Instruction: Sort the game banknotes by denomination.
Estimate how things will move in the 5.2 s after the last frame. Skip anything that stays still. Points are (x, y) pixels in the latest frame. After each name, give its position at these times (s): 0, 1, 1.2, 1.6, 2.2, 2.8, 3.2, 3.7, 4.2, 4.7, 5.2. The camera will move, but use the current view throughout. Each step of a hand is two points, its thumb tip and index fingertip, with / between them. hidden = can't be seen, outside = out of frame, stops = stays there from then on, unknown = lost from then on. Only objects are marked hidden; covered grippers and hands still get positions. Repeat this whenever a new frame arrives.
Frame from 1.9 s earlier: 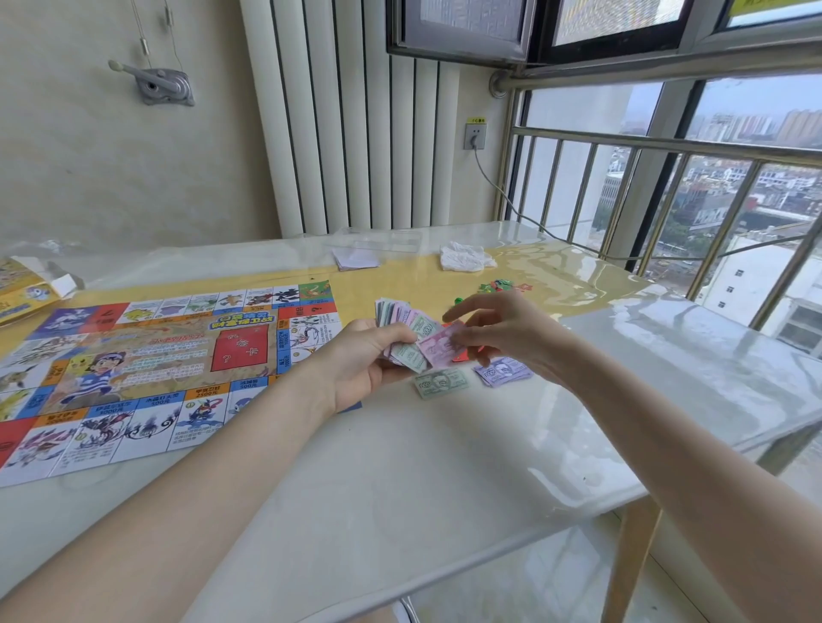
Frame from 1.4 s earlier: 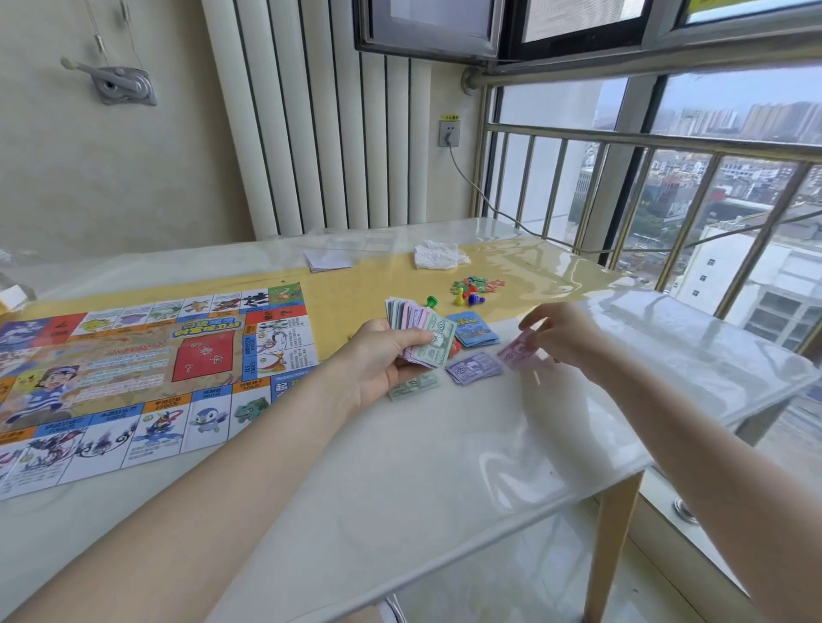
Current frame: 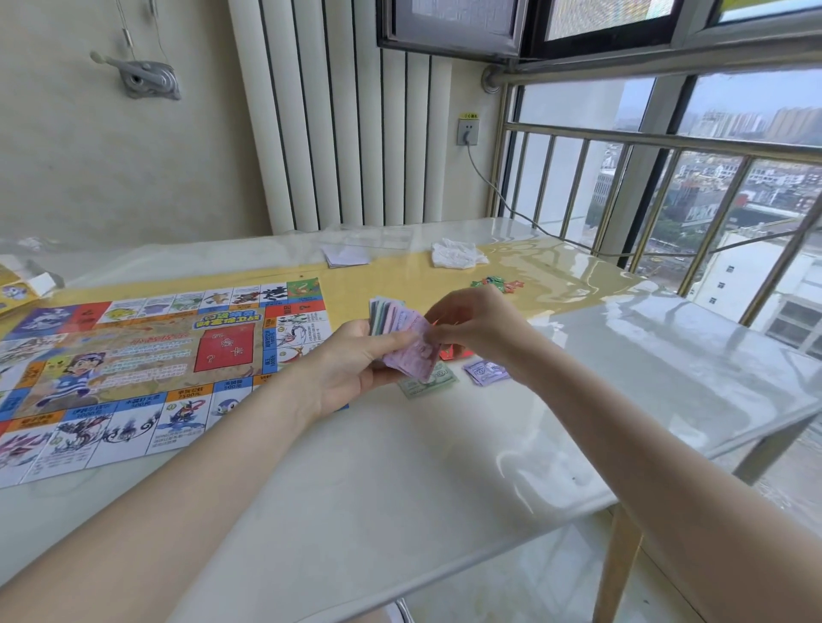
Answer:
stack of mixed game banknotes: (393, 326) (454, 318) (455, 319) (443, 317) (411, 311) (424, 327) (427, 315) (454, 321) (439, 317) (434, 325) (448, 316)
pink banknote: (415, 348) (539, 353) (543, 355) (543, 355) (543, 355) (543, 355) (543, 355) hidden hidden hidden hidden
purple banknote: hidden (470, 331) (472, 332) (468, 331) (477, 333) (494, 370) (494, 370) (494, 370) hidden hidden hidden
pink banknote: hidden hidden hidden hidden (426, 322) (437, 339) (461, 331) (548, 352) stops
purple banknote: hidden hidden hidden hidden hidden hidden hidden (470, 336) (476, 346) (495, 368) (495, 368)
pink banknote: hidden hidden hidden hidden hidden hidden hidden hidden hidden (448, 338) (481, 333)
left hand: (417, 337)/(423, 331) (477, 332)/(482, 323) (483, 331)/(481, 321) (459, 319)/(473, 326) (438, 320)/(438, 313) (457, 339)/(449, 328) (439, 326)/(449, 321) (468, 334)/(470, 325) (456, 330)/(455, 322) (452, 338)/(453, 327) (467, 333)/(473, 322)
right hand: (431, 335)/(427, 324) (554, 336)/(563, 330) (505, 303)/(508, 313) (479, 325)/(475, 313) (492, 340)/(502, 345) (460, 321)/(476, 338) (472, 322)/(472, 321) (559, 340)/(566, 332) (486, 342)/(482, 327) (482, 317)/(484, 315) (487, 328)/(489, 322)

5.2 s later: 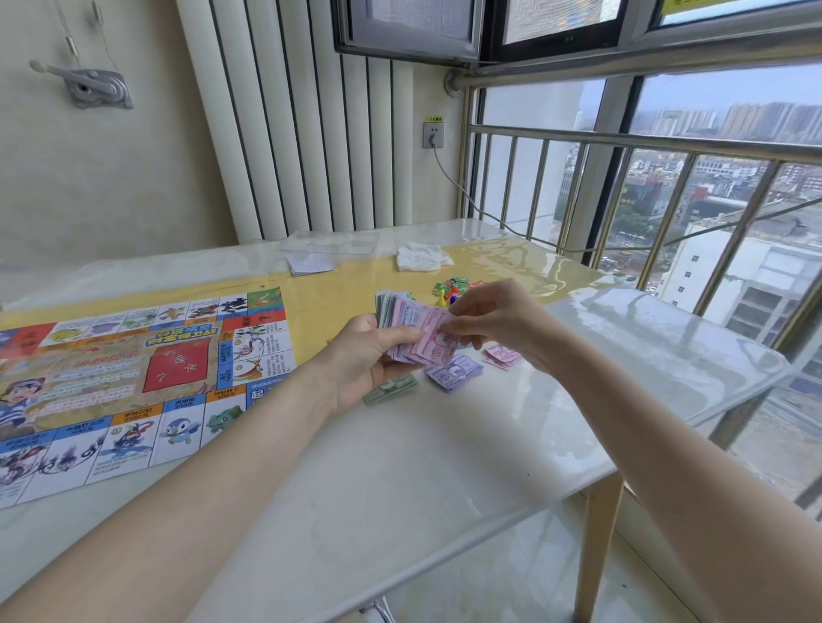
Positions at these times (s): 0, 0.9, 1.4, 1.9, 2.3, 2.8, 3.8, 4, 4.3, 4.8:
stack of mixed game banknotes: (403, 321) (418, 313) (406, 317) (408, 321) (382, 318) (427, 314) (398, 313) (386, 310) (387, 314) (393, 326)
pink banknote: (437, 337) (508, 351) hidden hidden hidden hidden hidden hidden hidden hidden
pink banknote: hidden (459, 330) (508, 340) (508, 349) stops
blue banknote: hidden hidden (420, 321) (426, 327) (461, 304) (543, 318) hidden hidden hidden (559, 327)
purple banknote: hidden hidden hidden hidden (391, 325) (438, 321) (438, 320) (425, 316) (430, 330) (455, 368)
left hand: (422, 337)/(429, 325) (443, 324)/(442, 316) (430, 326)/(423, 318) (436, 329)/(435, 324) (398, 325)/(411, 323) (449, 322)/(446, 315) (413, 315)/(422, 317) (411, 320)/(411, 310) (416, 313)/(411, 313) (425, 332)/(420, 332)
right hand: (443, 331)/(444, 325) (463, 324)/(467, 327) (513, 333)/(527, 342) (437, 314)/(443, 323) (469, 300)/(473, 286) (555, 314)/(558, 302) (443, 313)/(451, 313) (436, 309)/(446, 313) (440, 324)/(440, 311) (445, 325)/(453, 329)

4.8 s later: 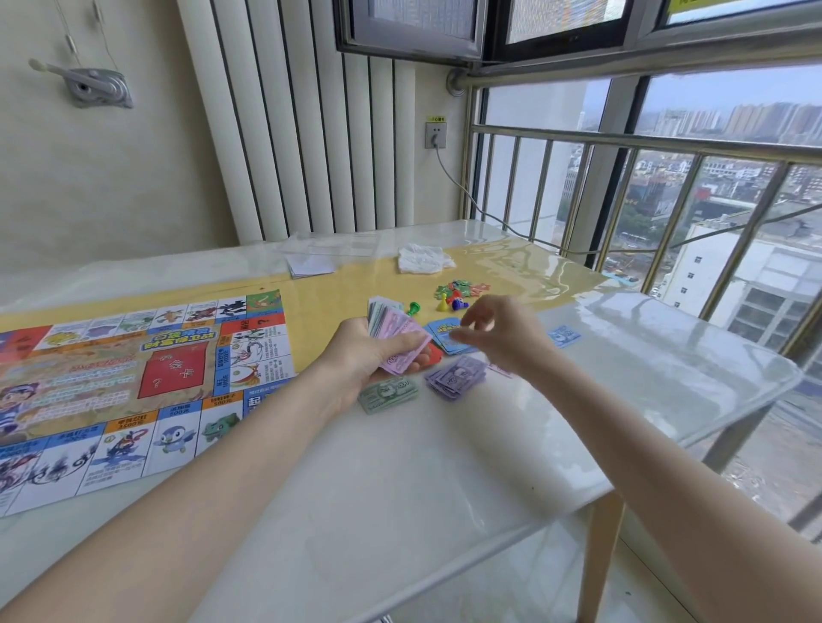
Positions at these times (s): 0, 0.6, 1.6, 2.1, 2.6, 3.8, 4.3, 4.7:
stack of mixed game banknotes: (394, 331) (407, 313) (399, 313) (400, 327) (394, 326) (419, 305) (432, 320) (443, 319)
pink banknote: (405, 344) (441, 318) hidden hidden hidden (515, 355) hidden hidden
purple banknote: hidden (410, 329) (456, 368) (453, 374) (449, 373) (458, 372) stops
pink banknote: hidden hidden (408, 326) (409, 339) (403, 337) (453, 327) (509, 358) (514, 356)
blue banknote: hidden hidden hidden hidden hidden hidden (449, 333) (466, 338)
left hand: (427, 338)/(421, 338) (422, 320)/(436, 328) (418, 311)/(424, 324) (424, 325)/(429, 336) (417, 323)/(421, 333) (444, 319)/(439, 310) (454, 334)/(452, 328) (462, 330)/(464, 325)
right hand: (447, 330)/(456, 334) (472, 311)/(468, 307) (459, 357)/(467, 355) (469, 389)/(435, 363) (454, 369)/(434, 351) (466, 317)/(461, 307) (516, 345)/(530, 334) (469, 327)/(474, 327)

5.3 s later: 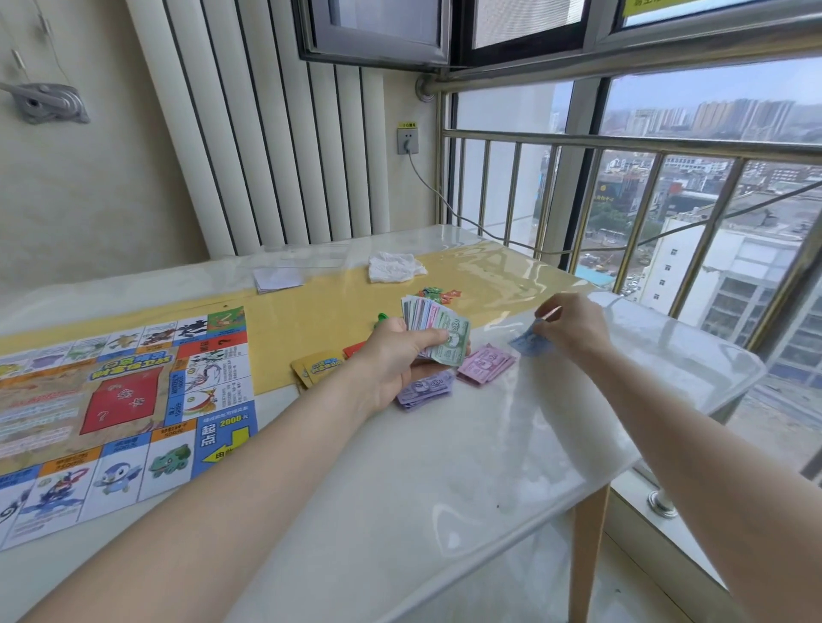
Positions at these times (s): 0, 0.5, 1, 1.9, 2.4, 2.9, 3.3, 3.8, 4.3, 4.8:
stack of mixed game banknotes: (433, 325) (412, 321) (356, 334) (288, 341) (346, 333) (430, 317) (441, 324) (411, 323) (388, 322) (410, 339)
green banknote: (448, 338) (439, 341) (395, 368) (346, 415) (356, 411) stops
blue banknote: hidden hidden hidden (309, 353) (379, 349) (521, 331) (531, 346) (531, 346) (531, 346) hidden
pink banknote: hidden hidden hidden hidden hidden (443, 323) (454, 333) (442, 342) (472, 340) (484, 365)
blue banknote: hidden hidden hidden hidden hidden hidden hidden hidden (396, 329) (415, 346)
left hand: (447, 340)/(449, 333) (434, 337)/(430, 327) (380, 361)/(375, 340) (315, 350)/(304, 338) (363, 329)/(365, 337) (449, 323)/(447, 321) (462, 333)/(446, 329) (440, 334)/(435, 325) (416, 316)/(411, 323) (441, 348)/(434, 346)
right hand: (539, 328)/(539, 318) (442, 327)/(445, 326) (396, 356)/(396, 348) (349, 387)/(390, 387) (390, 338)/(398, 339) (526, 316)/(530, 313) (504, 306)/(511, 304) (451, 329)/(449, 325) (477, 328)/(493, 341) (424, 324)/(442, 342)

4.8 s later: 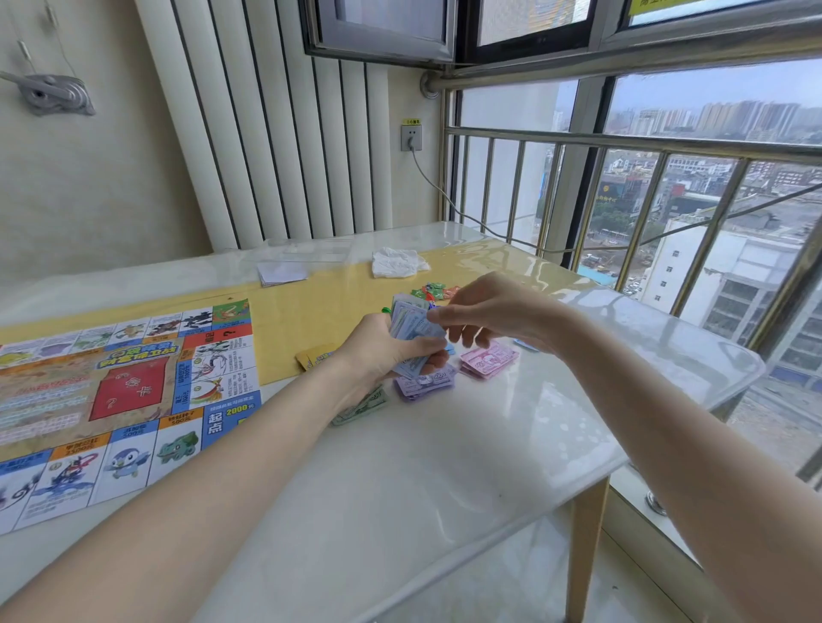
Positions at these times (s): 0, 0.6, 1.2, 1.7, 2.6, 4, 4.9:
stack of mixed game banknotes: (415, 331) (394, 320) (406, 318) (424, 312) (383, 323) (322, 335) (349, 332)
blue banknote: (420, 339) (427, 336) (441, 346) (532, 320) hidden (534, 338) (534, 338)
purple banknote: hidden hidden hidden (434, 319) (433, 339) (411, 385) hidden
green banknote: hidden hidden hidden hidden (389, 333) (356, 402) (356, 402)
purple banknote: hidden hidden hidden hidden hidden (322, 342) (415, 384)
left hand: (445, 341)/(439, 339) (411, 338)/(414, 321) (428, 328)/(428, 321) (445, 320)/(440, 313) (394, 324)/(407, 322) (328, 338)/(346, 333) (362, 344)/(364, 330)
right hand: (429, 317)/(447, 335) (439, 331)/(437, 325) (448, 340)/(448, 334) (535, 319)/(547, 322) (442, 327)/(446, 316) (361, 351)/(373, 355) (436, 372)/(430, 360)

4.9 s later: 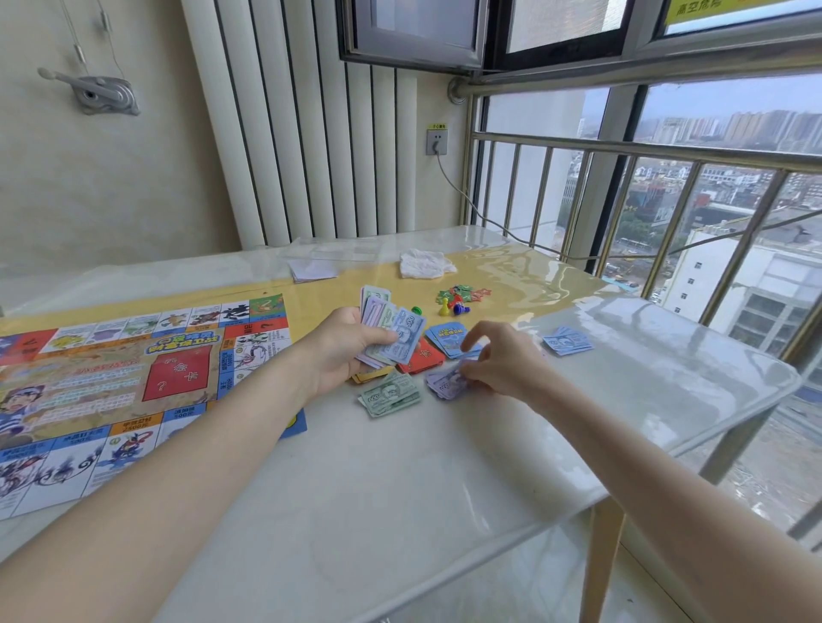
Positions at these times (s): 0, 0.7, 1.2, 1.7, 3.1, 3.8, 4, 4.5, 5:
stack of mixed game banknotes: (387, 328) (446, 318) (472, 323) (425, 318) (442, 320) (446, 319) (433, 319) (363, 312) (369, 330)
blue banknote: (401, 334) (546, 321) (569, 342) (569, 342) (569, 342) hidden hidden hidden hidden
green banknote: hidden (448, 326) (482, 330) (466, 340) (388, 399) (388, 399) (388, 399) (388, 399) hidden
blue banknote: hidden hidden hidden (439, 326) (544, 321) (553, 329) (556, 332) (565, 340) (565, 340)
green banknote: hidden hidden hidden hidden (451, 330) (467, 329) (460, 328) (407, 344) (386, 395)
left hand: (398, 339)/(401, 327) (458, 318)/(467, 324) (484, 336)/(496, 329) (432, 322)/(443, 318) (451, 326)/(458, 323) (468, 319)/(455, 320) (446, 322)/(444, 318) (382, 307)/(388, 306) (395, 341)/(389, 334)
right hand: (468, 370)/(462, 358) (561, 318)/(559, 309) (507, 298)/(509, 311) (468, 327)/(473, 324) (559, 309)/(552, 302) (478, 320)/(482, 325) (473, 322)/(471, 319) (424, 341)/(429, 353) (407, 337)/(425, 353)

